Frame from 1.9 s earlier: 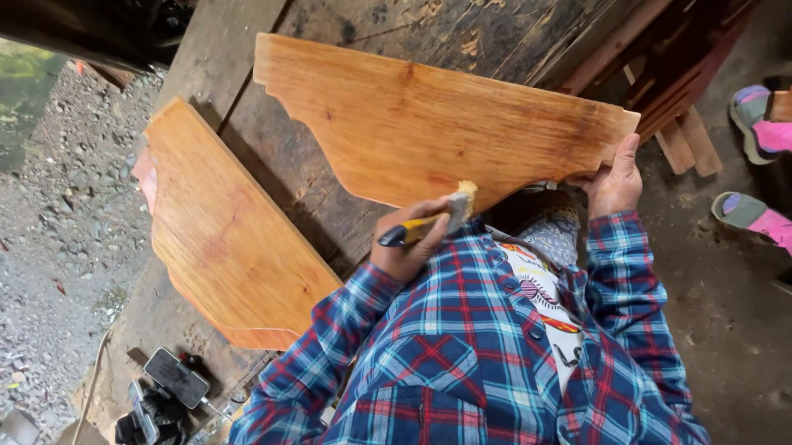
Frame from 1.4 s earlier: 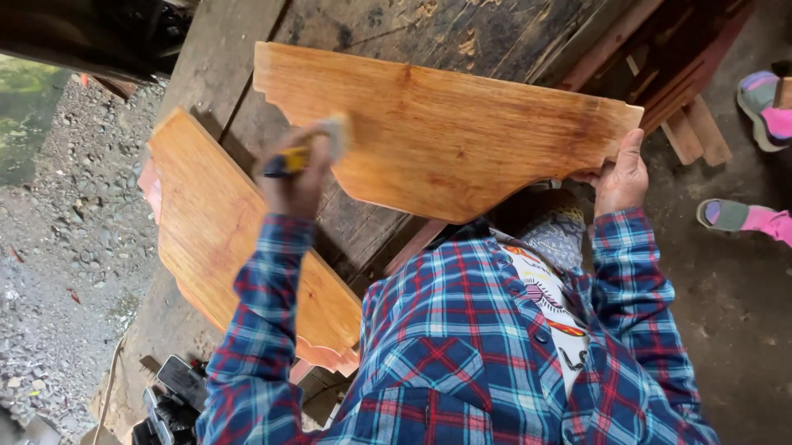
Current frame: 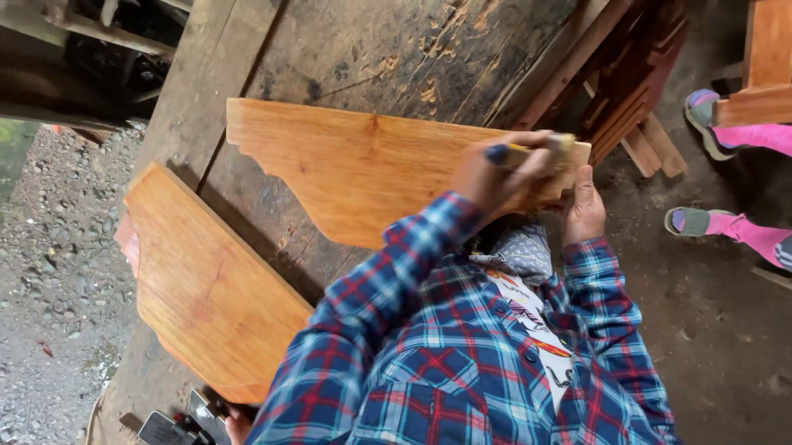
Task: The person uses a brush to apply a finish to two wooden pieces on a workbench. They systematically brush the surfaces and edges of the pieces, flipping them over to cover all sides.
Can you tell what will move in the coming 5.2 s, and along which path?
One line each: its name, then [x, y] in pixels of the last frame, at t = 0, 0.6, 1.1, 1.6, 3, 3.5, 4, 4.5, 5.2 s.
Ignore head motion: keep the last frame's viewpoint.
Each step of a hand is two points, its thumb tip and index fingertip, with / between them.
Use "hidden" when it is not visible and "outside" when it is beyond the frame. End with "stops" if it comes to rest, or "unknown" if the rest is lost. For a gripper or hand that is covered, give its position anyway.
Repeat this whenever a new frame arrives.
yellow-handled paintbrush: [532, 153] [349, 187] [326, 152] [517, 167] [317, 241] [501, 276] [355, 264] [526, 198] [471, 159]
left hand: [547, 159]/[551, 139] [351, 181]/[356, 172] [350, 144]/[344, 130] [518, 165]/[522, 151] [325, 230]/[303, 223] [523, 262]/[508, 250] [376, 247]/[363, 244] [536, 195]/[539, 186] [468, 160]/[465, 151]
right hand: [585, 161]/[563, 162] [580, 156]/[563, 148] [573, 149]/[555, 148] [605, 141]/[568, 147] [559, 166]/[547, 188] [558, 166]/[548, 195] [581, 147]/[562, 161] [598, 155]/[573, 173] [599, 166]/[571, 181]

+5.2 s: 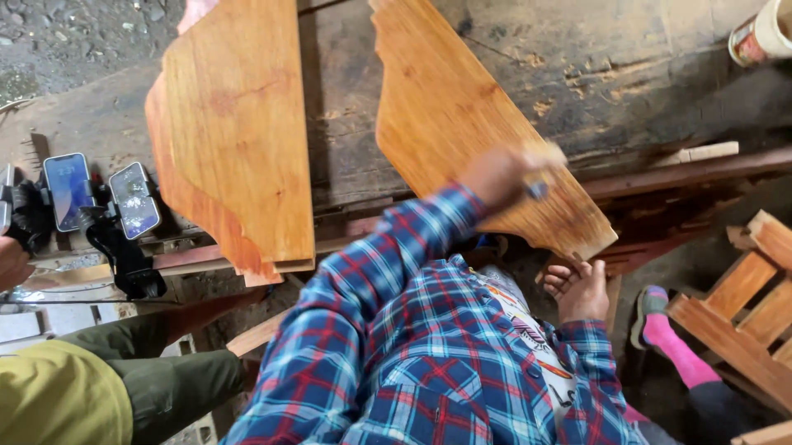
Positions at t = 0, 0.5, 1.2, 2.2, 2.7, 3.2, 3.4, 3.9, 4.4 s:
yellow-handled paintbrush: [540, 173] [395, 25] [440, 170] [399, 175] [501, 230] [483, 144] [581, 231] [383, 13] [581, 185]
shaped varnished wooden panel: [460, 130] [476, 138] [466, 130] [468, 139] [461, 136] [460, 121] [465, 121] [465, 133] [455, 132]
left hand: [539, 171]/[539, 165] [417, 36]/[409, 30] [462, 172]/[453, 162] [422, 175]/[417, 157] [512, 230]/[513, 209] [486, 149]/[490, 135] [586, 230]/[597, 207] [396, 12]/[387, 21] [577, 181]/[592, 174]
right hand: [601, 259]/[570, 256] [605, 238]/[587, 237] [593, 245]/[582, 247] [597, 234]/[598, 248] [592, 232]/[595, 247] [597, 234]/[590, 244] [600, 246]/[593, 238] [598, 237]/[588, 240] [595, 237]/[593, 233]

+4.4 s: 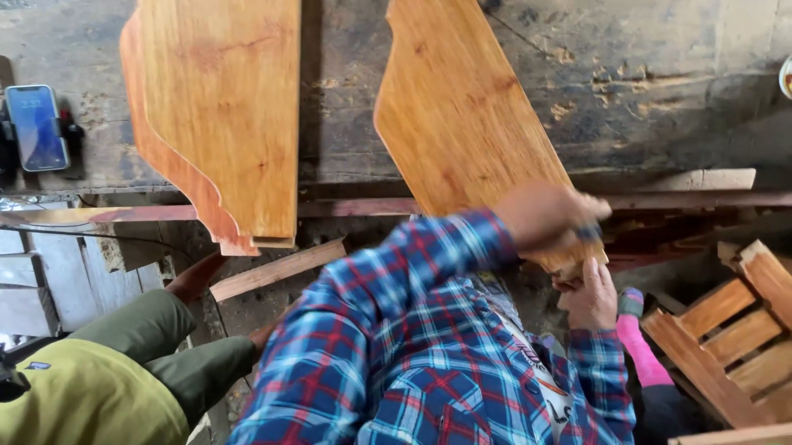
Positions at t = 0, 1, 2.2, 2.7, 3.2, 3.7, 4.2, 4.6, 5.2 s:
yellow-handled paintbrush: [589, 220] [437, 293] [303, 216] [290, 201] [298, 198] [296, 205] [308, 217] [442, 190] [539, 196]
shaped varnished wooden panel: [468, 124] [468, 143] [446, 125] [475, 112] [512, 108] [501, 104] [479, 112] [474, 85] [477, 59]
left hand: [585, 215]/[604, 211] [455, 291]/[449, 274] [301, 208]/[297, 194] [290, 193]/[289, 180] [300, 190]/[299, 177] [299, 197]/[293, 182] [320, 209]/[313, 195] [471, 185]/[464, 177] [559, 208]/[547, 187]
right hand: [591, 261]/[589, 256] [539, 286]/[561, 243] [477, 292]/[503, 251] [466, 283]/[496, 246] [492, 272]/[523, 248] [486, 261]/[535, 229] [485, 205]/[524, 176] stops

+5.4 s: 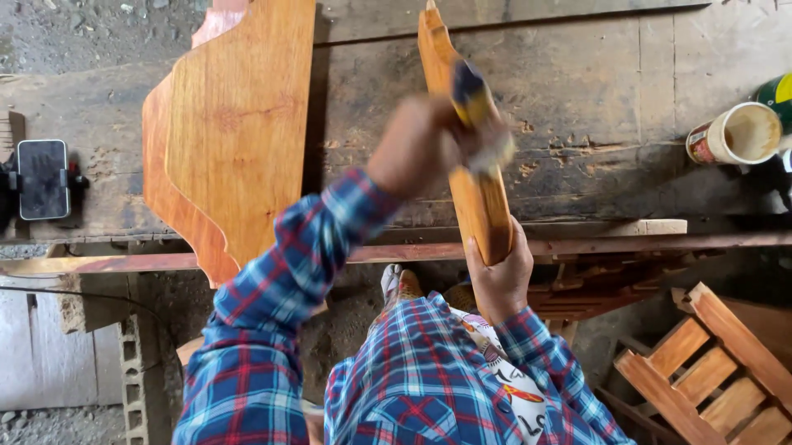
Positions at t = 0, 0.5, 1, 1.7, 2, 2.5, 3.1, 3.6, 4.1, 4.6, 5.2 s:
yellow-handled paintbrush: [478, 117] [433, 4] [474, 30] [519, 233] [508, 281] [490, 338] [517, 366] [529, 371] [527, 331] [518, 315] [528, 321]
shaped varnished wooden panel: [468, 155] [470, 143] [471, 144] [466, 147] [469, 161] [474, 182] [456, 179] [459, 186] [462, 189] [466, 192] [466, 184]
left hand: [498, 133]/[489, 127] [457, 3]/outside [489, 4]/[476, 4] [541, 240]/[534, 226] [524, 302]/[528, 284] [494, 361]/[506, 358] [526, 376]/[536, 370] [543, 376]/[549, 374] [542, 333]/[553, 328] [536, 306]/[544, 302] [545, 326]/[547, 321]
right hand: [476, 239]/[502, 216] [477, 235]/[503, 214] [475, 236]/[507, 208] [471, 298]/[500, 250] [482, 316]/[502, 290] [488, 309]/[502, 288] [479, 316]/[492, 289] [485, 324]/[502, 289] stops

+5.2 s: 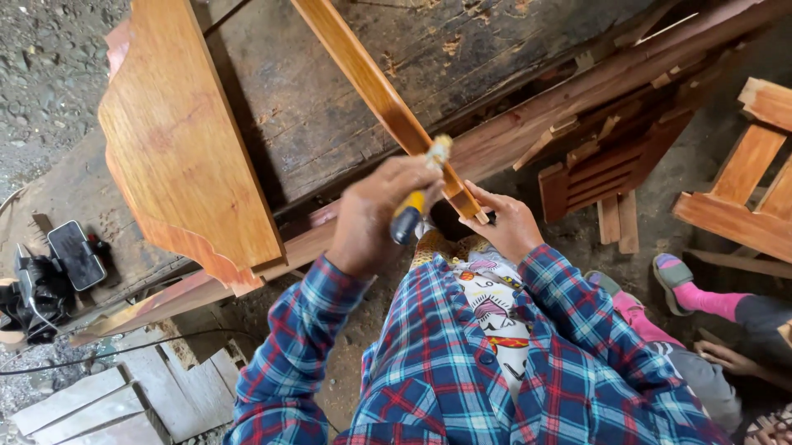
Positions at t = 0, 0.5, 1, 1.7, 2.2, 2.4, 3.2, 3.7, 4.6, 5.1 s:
yellow-handled paintbrush: [422, 190] [443, 191] [475, 147] [352, 160] [294, 256] [280, 260] [298, 230] [273, 253] [192, 296] [155, 297]
shaped varnished wooden panel: [377, 93] [376, 88] [373, 84] [372, 88] [379, 87] [370, 72] [261, 147] [223, 164] [178, 179] [208, 160]
left hand: [441, 188]/[443, 181] [467, 193]/[465, 184] [493, 164]/[481, 134] [375, 137]/[371, 144] [305, 233]/[310, 239] [288, 242]/[292, 250] [299, 221]/[303, 202] [269, 241]/[276, 228] [186, 284]/[192, 270] [132, 282]/[146, 268]
right hand: [463, 225]/[465, 182] [461, 227]/[464, 189] [464, 225]/[468, 186] [491, 188]/[474, 175] [464, 162]/[443, 192] [473, 161]/[452, 195] [415, 168]/[436, 200] [393, 179]/[417, 205] [279, 216]/[311, 221] [329, 210]/[353, 223]

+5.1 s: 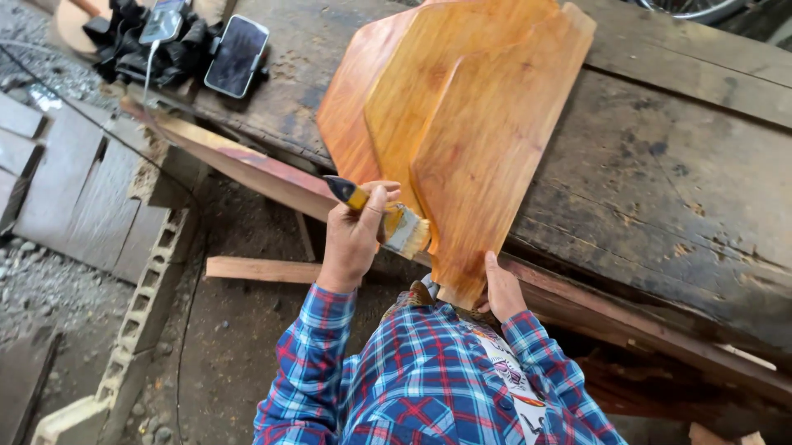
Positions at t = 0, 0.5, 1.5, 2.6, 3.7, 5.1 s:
yellow-handled paintbrush: [381, 216] [409, 204] [481, 289] [497, 301] [451, 239] hidden
left hand: [383, 189]/[399, 187] [391, 188]/[411, 185] [466, 256]/[480, 273] [508, 302]/[502, 283] [452, 252]/[459, 252] unknown
right hand: [490, 256]/[477, 274] [504, 277]/[501, 293] [545, 311]/[538, 297] [503, 309]/[498, 278] [474, 290]/[482, 292] [553, 300]/[542, 299]

